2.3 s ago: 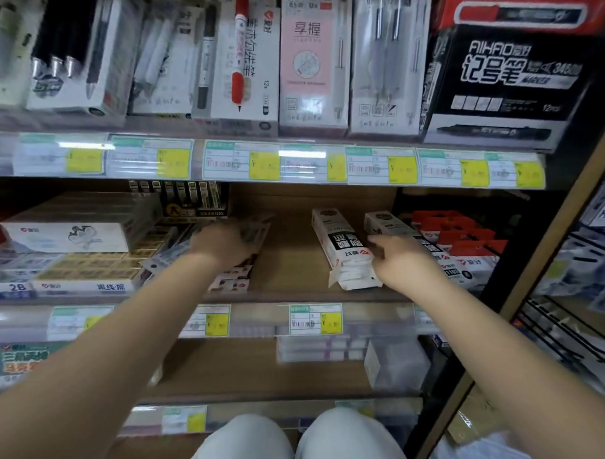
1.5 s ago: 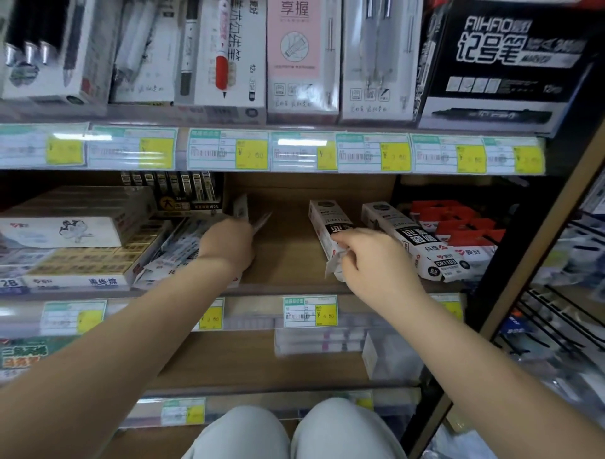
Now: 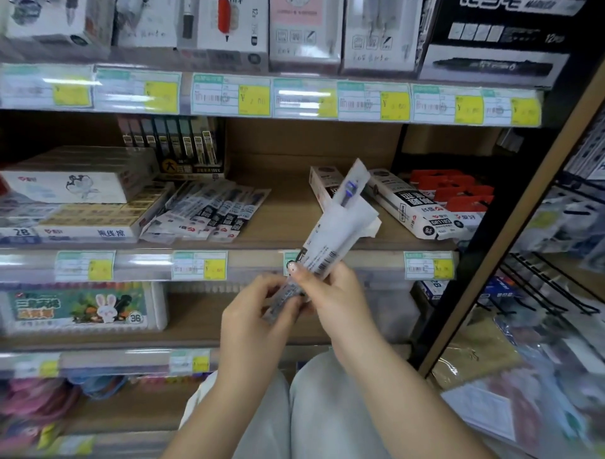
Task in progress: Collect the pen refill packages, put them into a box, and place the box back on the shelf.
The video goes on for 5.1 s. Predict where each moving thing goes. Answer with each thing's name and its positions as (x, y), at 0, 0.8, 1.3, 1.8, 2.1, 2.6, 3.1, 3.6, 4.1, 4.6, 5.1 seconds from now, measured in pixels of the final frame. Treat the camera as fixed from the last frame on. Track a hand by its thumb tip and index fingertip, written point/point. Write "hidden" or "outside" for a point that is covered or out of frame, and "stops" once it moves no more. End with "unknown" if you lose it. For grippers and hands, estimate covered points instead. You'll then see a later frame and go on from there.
bunch of pen refill packets: (323, 241) (341, 255) (320, 277) (294, 319) (293, 320) (306, 299) (322, 257) (363, 250) (289, 349) (268, 345) (279, 326)
left hand: (295, 297)/(294, 288) (266, 290)/(284, 296) (262, 297)/(282, 302) (279, 310)/(289, 310) (286, 322)/(290, 305) (272, 327)/(288, 332) (261, 300)/(277, 295) (274, 292)/(255, 280) (273, 271)/(296, 288) (254, 279)/(270, 283) (283, 284)/(291, 281)
right hand: (284, 262)/(288, 263) (327, 248)/(326, 241) (319, 265)/(309, 255) (303, 280)/(290, 264) (305, 286)/(293, 269) (315, 277)/(314, 250) (310, 253)/(311, 263) (341, 246)/(338, 233) (287, 310)/(274, 289) (288, 341)/(276, 304) (268, 348)/(270, 324)

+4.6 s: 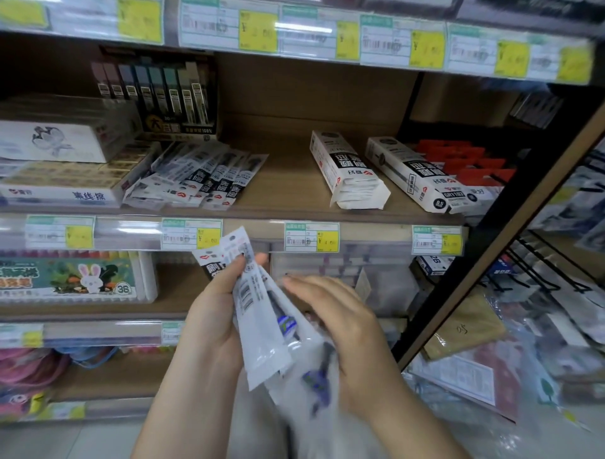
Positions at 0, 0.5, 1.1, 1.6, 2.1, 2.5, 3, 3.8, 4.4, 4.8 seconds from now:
bunch of pen refill packets: (269, 322) (281, 301) (296, 299) (290, 296) (271, 287) (267, 297) (267, 302) (277, 321) (291, 306) (283, 255)
left hand: (252, 251)/(270, 255) (286, 257)/(293, 254) (276, 259)/(298, 256) (272, 268)/(288, 273) (283, 261)/(291, 275) (297, 265)/(292, 271) (281, 279)/(288, 272) (294, 277)/(298, 296) (328, 312)/(329, 294) (292, 284)/(303, 273)
right hand: (292, 318)/(279, 278) (270, 325)/(271, 300) (296, 298)/(278, 290) (317, 277)/(306, 270) (295, 300)/(278, 245) (268, 309)/(282, 242) (271, 299)/(278, 254) (339, 277)/(317, 253) (333, 228)/(318, 179) (289, 243)/(294, 215)

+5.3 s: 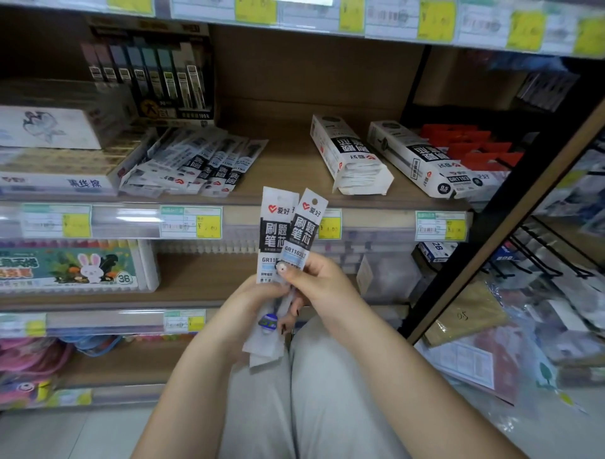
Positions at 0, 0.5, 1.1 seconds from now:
left hand: (295, 291)/(305, 288) (301, 275)/(304, 270) (285, 274)/(295, 265)
right hand: (276, 266)/(276, 269) (292, 271)/(285, 268) (287, 276)/(282, 267)

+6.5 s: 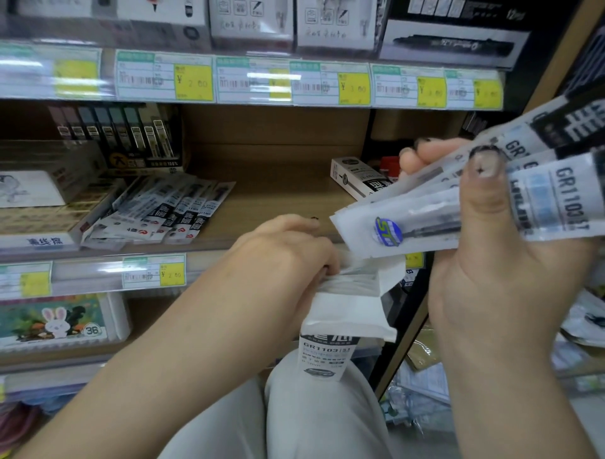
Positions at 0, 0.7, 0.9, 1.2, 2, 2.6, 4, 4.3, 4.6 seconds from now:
bunch of pen refill packets: hidden hidden (466, 134) (470, 116) (462, 125) (460, 121) (453, 140) (466, 134) (433, 156)
left hand: (316, 256)/(325, 273) (325, 250)/(340, 256) (322, 252)/(344, 257) (317, 249)/(341, 250) (325, 250)/(350, 255) (331, 250)/(352, 253) (336, 247)/(340, 244) (332, 246)/(336, 243) (333, 248)/(329, 239)

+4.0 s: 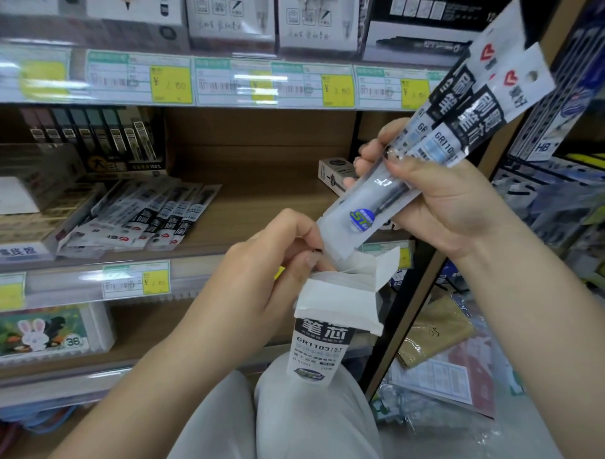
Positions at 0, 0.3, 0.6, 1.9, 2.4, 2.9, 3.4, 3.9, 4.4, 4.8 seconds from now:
bunch of pen refill packets: (437, 144) (450, 138) (418, 159) (384, 182) (364, 206) (341, 235) (334, 238) hidden hidden hidden
left hand: (322, 253)/(326, 250) (318, 252)/(322, 249) (319, 255)/(315, 245) (330, 277)/(336, 277) (330, 276)/(343, 274) (333, 276)/(338, 283) (326, 273)/(333, 279) (331, 275)/(329, 282) (321, 264)/(325, 266) (319, 268)/(321, 270)
right hand: (381, 160)/(383, 141) (401, 140)/(408, 113) (381, 171)/(384, 151) (320, 251)/(310, 219) (320, 253)/(324, 229) (317, 251)/(336, 256) (319, 251)/(342, 248) (343, 241)/(341, 255) (327, 251)/(323, 246) (331, 233)/(334, 244)

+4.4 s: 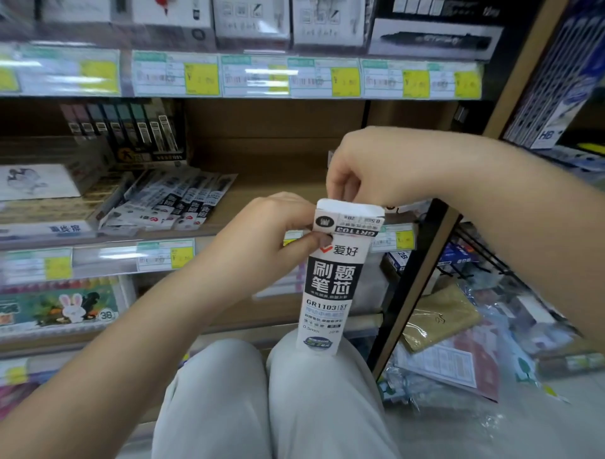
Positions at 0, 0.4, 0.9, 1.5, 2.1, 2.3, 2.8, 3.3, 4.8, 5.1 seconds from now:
open white and black refill box: (331, 279) (332, 279) (326, 270) (344, 162) (285, 177) (280, 172) (276, 168) stops
bunch of pen refill packets: (171, 200) (171, 200) (171, 200) (171, 200) (171, 200) (171, 200) (175, 196) (187, 195) (238, 200) (240, 205)
left hand: (330, 232)/(333, 237) (328, 236)/(329, 241) (323, 237)/(323, 227) (290, 153)/(292, 151) (242, 215)/(261, 209) (223, 196)/(206, 182) (228, 205)/(195, 172) (225, 200)/(202, 185) (250, 208)/(266, 187) (256, 204)/(269, 194)
right hand: (335, 224)/(332, 220) (339, 210)/(341, 218) (345, 215)/(343, 215) (365, 124)/(320, 104) (316, 197)/(297, 176) (305, 179)/(285, 168) (286, 174)/(271, 145) (281, 183)/(264, 161) (275, 239)/(274, 190) (278, 247)/(279, 232)

